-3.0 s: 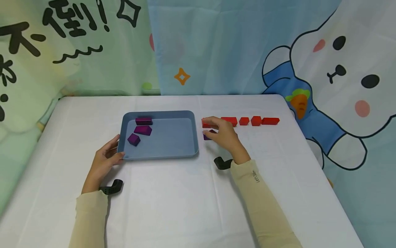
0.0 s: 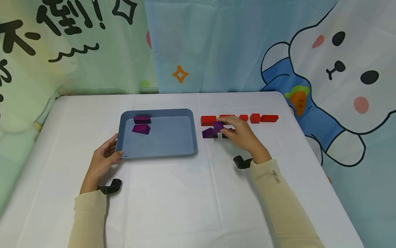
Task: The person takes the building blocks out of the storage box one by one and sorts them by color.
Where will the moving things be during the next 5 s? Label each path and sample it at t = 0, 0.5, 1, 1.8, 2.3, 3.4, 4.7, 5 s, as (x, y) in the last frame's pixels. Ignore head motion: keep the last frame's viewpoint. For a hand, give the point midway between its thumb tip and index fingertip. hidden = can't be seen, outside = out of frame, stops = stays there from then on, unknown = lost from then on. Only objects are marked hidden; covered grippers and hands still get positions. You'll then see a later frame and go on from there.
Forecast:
small purple cube-like block: (218, 127) (246, 128) stops
purple tapered block: (141, 129) (141, 129) (141, 129) (141, 129) (141, 129) (141, 128) (241, 125) (260, 126)
right hand: (231, 125) (256, 127) (259, 127) (213, 118) (173, 125) (160, 127) (256, 123) (273, 125)

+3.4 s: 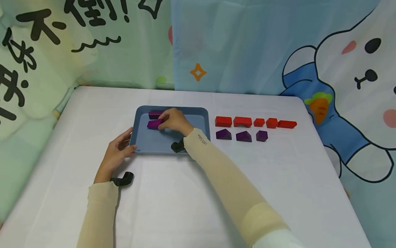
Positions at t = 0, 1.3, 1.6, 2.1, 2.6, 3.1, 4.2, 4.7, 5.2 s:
purple tapered block: (155, 124) (257, 129) (277, 131) (278, 137) stops
long dark purple prism block: (156, 115) (156, 115) (156, 115) (156, 115) (156, 115) (156, 115) (157, 115) (159, 117) (176, 114)
right hand: (175, 124) (273, 128) (290, 131) (292, 137) (288, 125) (234, 111) (179, 115) (179, 116) (196, 113)

